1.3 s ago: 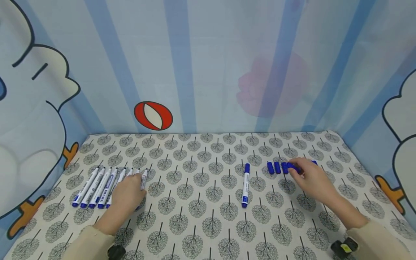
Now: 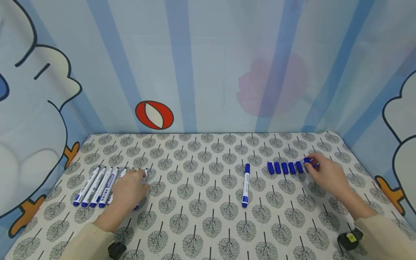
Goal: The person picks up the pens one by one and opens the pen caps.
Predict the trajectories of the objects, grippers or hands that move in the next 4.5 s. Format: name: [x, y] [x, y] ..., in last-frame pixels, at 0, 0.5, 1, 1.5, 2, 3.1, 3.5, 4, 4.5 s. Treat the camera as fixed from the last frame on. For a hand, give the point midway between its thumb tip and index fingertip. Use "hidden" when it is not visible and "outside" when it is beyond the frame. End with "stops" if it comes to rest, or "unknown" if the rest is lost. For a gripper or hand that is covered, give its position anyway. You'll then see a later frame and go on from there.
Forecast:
blue pen cap: [309, 161] [315, 158] [320, 158] [325, 160] [324, 162] [322, 163] [321, 166] hidden hidden
left hand: [151, 178] [161, 179] [179, 180] [192, 182] [212, 183] [230, 185] [236, 183] [244, 184] [245, 186]
right hand: [298, 159] [305, 155] [310, 156] [315, 159] [315, 160] [313, 160] [316, 156] [310, 151] [297, 151]

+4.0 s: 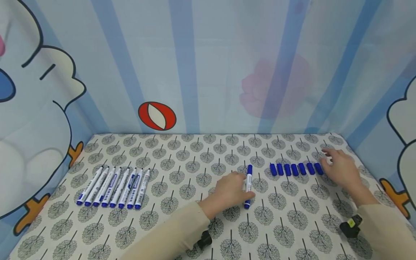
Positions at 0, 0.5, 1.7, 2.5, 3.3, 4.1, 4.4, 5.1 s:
white marker pen: [248, 188] [249, 188] [244, 185] [238, 184] [230, 182] [222, 183] [219, 183] [216, 183]
blue pen cap: [250, 170] [249, 170] [252, 172] [253, 174] [248, 177] [242, 180] [239, 181] [243, 182]
left hand: [246, 185] [247, 187] [239, 186] [236, 181] [225, 180] [217, 181] [213, 182] [207, 180]
right hand: [313, 152] [300, 152] [274, 161] [263, 165] [251, 171] [237, 178] [233, 180] [238, 179]

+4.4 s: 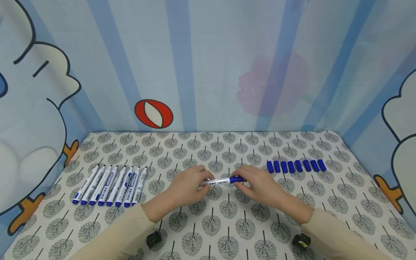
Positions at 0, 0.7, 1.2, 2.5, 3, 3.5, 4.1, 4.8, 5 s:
white marker pen: [216, 181] [213, 181] [195, 177] [161, 169] [153, 176] [151, 183] stops
blue pen cap: [237, 179] [240, 180] [256, 172] [276, 165] [287, 162] [294, 159] [302, 157] [324, 154] [328, 154]
left hand: [211, 180] [205, 178] [192, 176] [164, 172] [157, 175] [155, 179] [155, 185] stops
right hand: [230, 177] [236, 177] [249, 169] [268, 163] [278, 160] [286, 158] [295, 157] [314, 152] [319, 153]

